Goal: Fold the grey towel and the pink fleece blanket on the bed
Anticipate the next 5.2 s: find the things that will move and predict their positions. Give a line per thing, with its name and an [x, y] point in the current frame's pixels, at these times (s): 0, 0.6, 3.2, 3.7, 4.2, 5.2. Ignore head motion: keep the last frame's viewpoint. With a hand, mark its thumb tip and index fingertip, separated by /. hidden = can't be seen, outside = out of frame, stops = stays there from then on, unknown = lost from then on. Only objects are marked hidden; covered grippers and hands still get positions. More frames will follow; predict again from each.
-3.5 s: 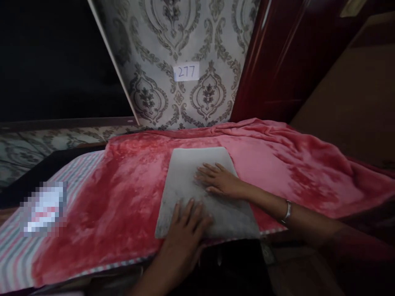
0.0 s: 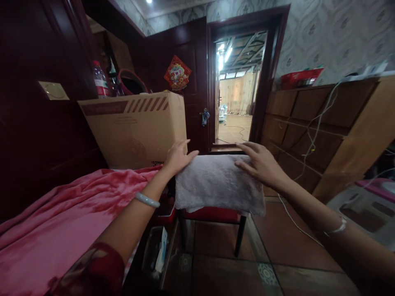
pink fleece blanket: [68, 218] [68, 218] [68, 218] [68, 218] outside hidden
left hand: [197, 152]/[191, 142] [214, 178]/[208, 158] unknown
right hand: [236, 161]/[235, 144] [223, 178]/[220, 157] unknown

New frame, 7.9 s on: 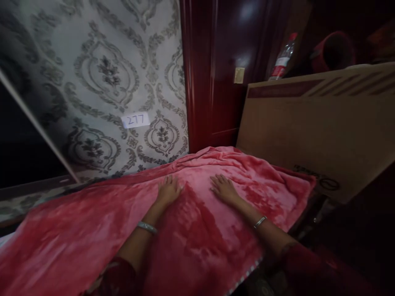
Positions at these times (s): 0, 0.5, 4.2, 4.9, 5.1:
pink fleece blanket: [179, 214] [195, 189] hidden [198, 214] [198, 214]
left hand: [180, 188]/[176, 179] [186, 191]/[184, 182] stops
right hand: [212, 190]/[211, 179] [241, 157]/[240, 152] unknown

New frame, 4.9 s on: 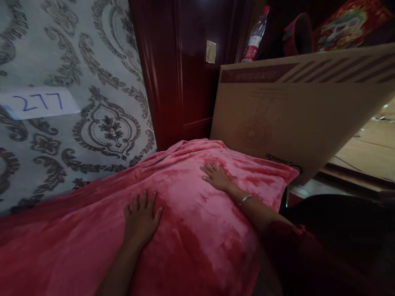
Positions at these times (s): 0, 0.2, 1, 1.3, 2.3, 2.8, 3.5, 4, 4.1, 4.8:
pink fleece blanket: [170, 218] [170, 218] [170, 218] [170, 218] [174, 242] [167, 248] [164, 240] [154, 239] [155, 240] [157, 247]
left hand: [157, 208]/[153, 193] [158, 208]/[153, 195] outside/[78, 281] outside outside outside outside unknown
right hand: [202, 175]/[200, 166] [203, 178]/[201, 169] [176, 216]/[171, 205] [177, 216]/[171, 206] [132, 230]/[130, 238] [127, 227]/[127, 232] [126, 239]/[134, 236] [124, 244]/[132, 240] [124, 244]/[132, 240] [125, 239]/[132, 236]

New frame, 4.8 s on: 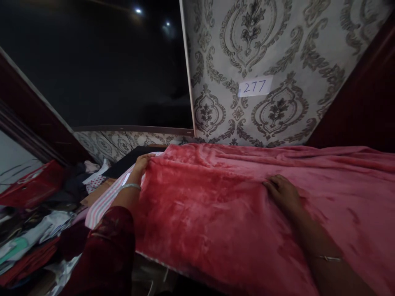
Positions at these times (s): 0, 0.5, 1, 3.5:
pink fleece blanket: [259, 210] [260, 215] [270, 218] [267, 197]
left hand: [156, 158]/[157, 157] [159, 154]/[157, 158] [227, 177]/[226, 172] [214, 168]/[214, 168]
right hand: [264, 181]/[264, 184] [264, 180]/[264, 183] [264, 179]/[263, 183] outside

